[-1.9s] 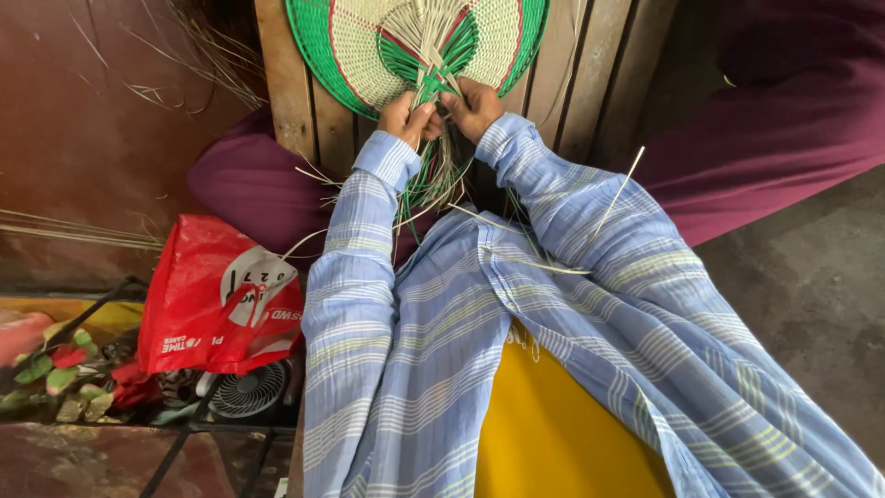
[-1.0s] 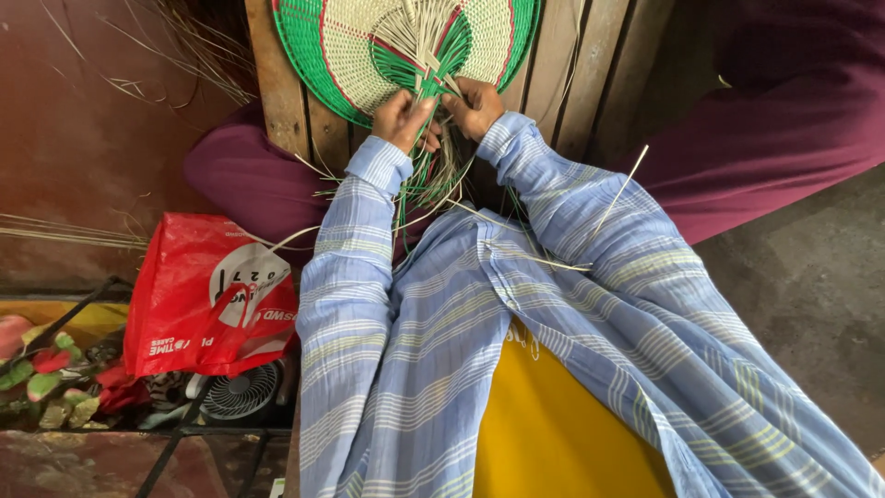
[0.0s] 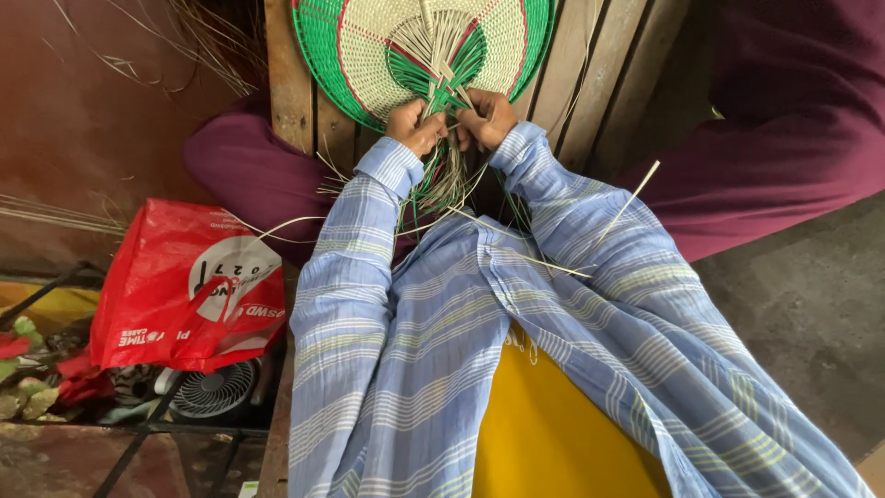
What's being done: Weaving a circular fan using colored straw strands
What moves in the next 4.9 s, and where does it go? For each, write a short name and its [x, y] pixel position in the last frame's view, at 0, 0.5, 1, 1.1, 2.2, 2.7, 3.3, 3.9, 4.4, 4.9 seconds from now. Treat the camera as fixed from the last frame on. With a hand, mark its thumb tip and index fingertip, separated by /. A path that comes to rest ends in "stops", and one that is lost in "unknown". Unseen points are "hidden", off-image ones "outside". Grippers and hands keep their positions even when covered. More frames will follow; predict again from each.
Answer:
left hand: [444, 115]/[439, 126] [442, 107]/[438, 127] [440, 111]/[433, 128] [439, 111]/[430, 129] [441, 103]/[434, 122] [445, 106]/[423, 132] [449, 97]/[420, 131] [450, 95]/[439, 123] [456, 93]/[438, 126] [460, 96]/[436, 128]
right hand: [454, 111]/[456, 120] [492, 159]/[491, 132] [458, 135]/[462, 121] [457, 133]/[464, 117] [465, 102]/[462, 102] [462, 116]/[468, 121] [478, 55]/[472, 54] [664, 264]/[683, 262] [735, 120]/[730, 92] [480, 105]/[487, 86]

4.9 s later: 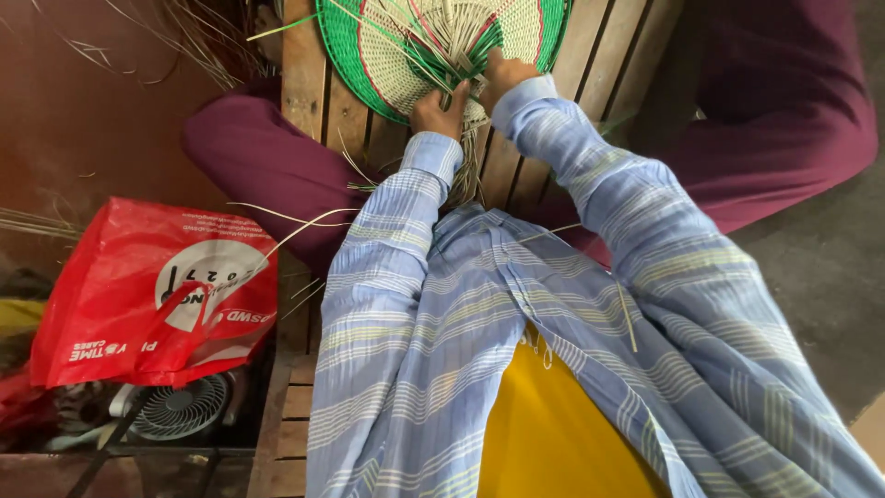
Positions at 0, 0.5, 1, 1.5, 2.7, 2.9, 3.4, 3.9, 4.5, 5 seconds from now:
left hand: [465, 85]/[438, 117] [472, 91]/[450, 111] [467, 89]/[447, 111] [471, 95]/[465, 111] [459, 117]/[461, 124] [458, 119]/[460, 121] [450, 127]/[458, 108] [458, 112]/[453, 116] [455, 98]/[455, 94] [457, 97]/[437, 93]
right hand: [485, 93]/[492, 75] [497, 110]/[498, 113] [485, 125]/[478, 140] [450, 143]/[459, 178] [477, 107]/[472, 110] [474, 109]/[474, 113] [447, 84]/[484, 109] [480, 118]/[473, 105] [473, 101]/[481, 95] [484, 101]/[487, 95]

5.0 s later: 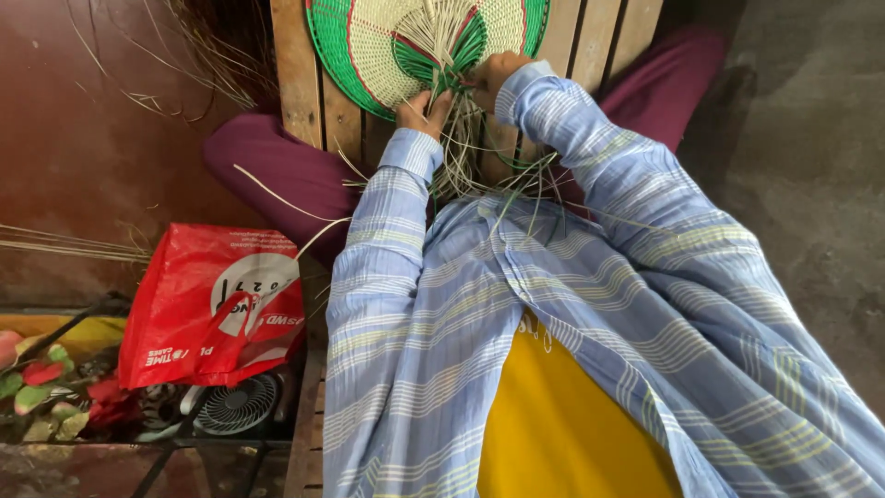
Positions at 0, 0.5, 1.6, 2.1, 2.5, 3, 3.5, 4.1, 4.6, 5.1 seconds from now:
left hand: [449, 94]/[434, 93] [453, 85]/[448, 115] [444, 78]/[453, 114] [447, 80]/[449, 123] [449, 79]/[453, 117] [449, 79]/[454, 117] [448, 77]/[452, 116] [459, 88]/[447, 118] [457, 87]/[451, 115] [455, 88]/[452, 112]
right hand: [475, 94]/[479, 88] [423, 12]/[416, 45] [675, 211]/[661, 201] [476, 74]/[480, 95] [467, 85]/[468, 83] [468, 81]/[469, 88] [466, 73]/[467, 91] [466, 85]/[471, 90] [466, 80]/[466, 93] [465, 91]/[470, 94]

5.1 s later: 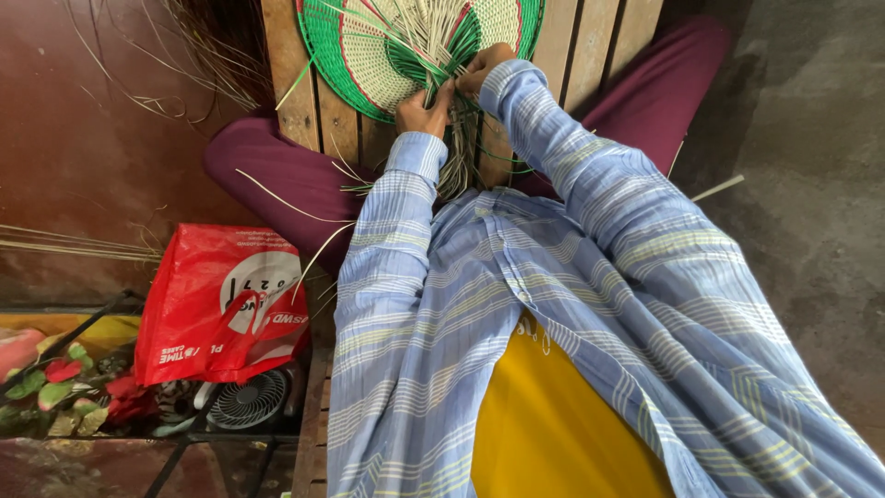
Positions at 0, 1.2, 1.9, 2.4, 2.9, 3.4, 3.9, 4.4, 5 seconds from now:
left hand: [450, 83]/[448, 108] [449, 82]/[434, 116] [449, 81]/[435, 110] [452, 80]/[422, 111] [453, 81]/[434, 111] [448, 79]/[446, 106] [453, 84]/[445, 103] stops
right hand: [461, 86]/[466, 89] [459, 74]/[461, 87] [453, 72]/[476, 74] [473, 98]/[477, 117] [473, 91]/[471, 123] [461, 117]/[449, 134] [439, 112]/[435, 152] [441, 115]/[445, 140] [467, 109]/[482, 116]

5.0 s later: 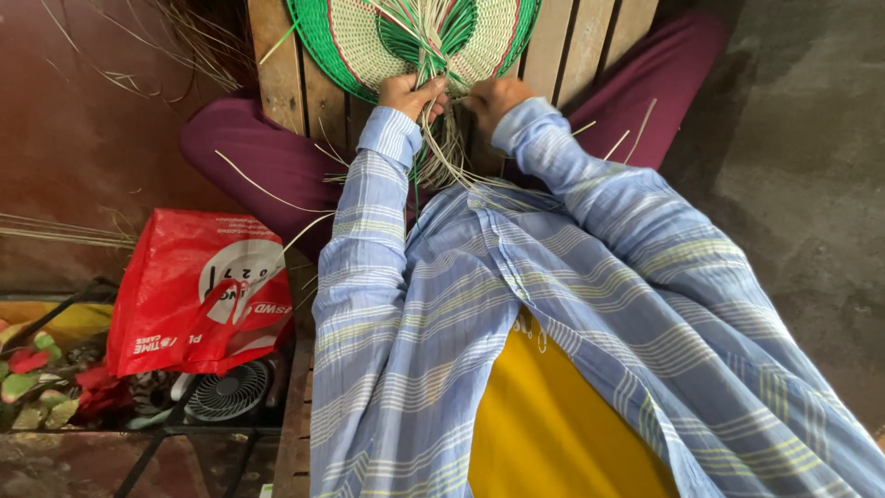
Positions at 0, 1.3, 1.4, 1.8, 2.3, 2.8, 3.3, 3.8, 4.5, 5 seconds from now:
round green and cream woven straw fan: [413, 32] [410, 41] [410, 40] [411, 37] [410, 43] [411, 34] [423, 35] [426, 42] [423, 49] [417, 40]
left hand: [444, 81]/[444, 86] [428, 88]/[433, 103] [417, 79]/[432, 109] [435, 88]/[436, 91] [439, 89]/[438, 93] [438, 88]/[438, 96] [447, 94]/[446, 91] [441, 91]/[438, 113] [439, 105]/[444, 120] [427, 95]/[426, 102]
right hand: [465, 99]/[480, 107] [458, 82]/[454, 92] [454, 79]/[464, 100] [436, 80]/[446, 88] [594, 154]/[601, 150] [473, 110]/[482, 109] [455, 70]/[456, 87] [456, 100]/[461, 106] [438, 113]/[455, 97] [440, 81]/[453, 91]

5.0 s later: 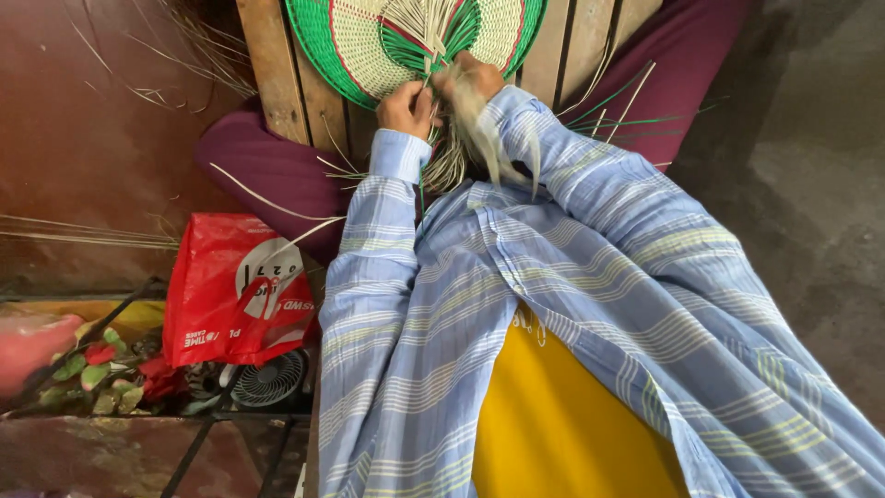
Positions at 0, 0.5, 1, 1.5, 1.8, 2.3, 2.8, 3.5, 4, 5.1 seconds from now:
round green and cream woven straw fan: [413, 33] [408, 28] [404, 26] [401, 27] [405, 31] [402, 27] [403, 4] [399, 18] [401, 22] [401, 28]
left hand: [427, 90]/[427, 97] [422, 92]/[416, 97] [425, 88]/[419, 101] [415, 99]/[404, 95] [443, 123]/[436, 120] [449, 179]/[465, 171] [486, 125]/[483, 103] [407, 84]/[412, 102] [408, 92]/[410, 100] [445, 75]/[434, 108]
right hand: [440, 73]/[455, 82] [437, 105]/[455, 70] [432, 99]/[453, 75] [431, 75]/[449, 67] [453, 78]/[451, 68] [442, 60]/[453, 67] [438, 78]/[442, 73] [420, 68]/[447, 81] [421, 74]/[453, 77] [442, 99]/[444, 91]

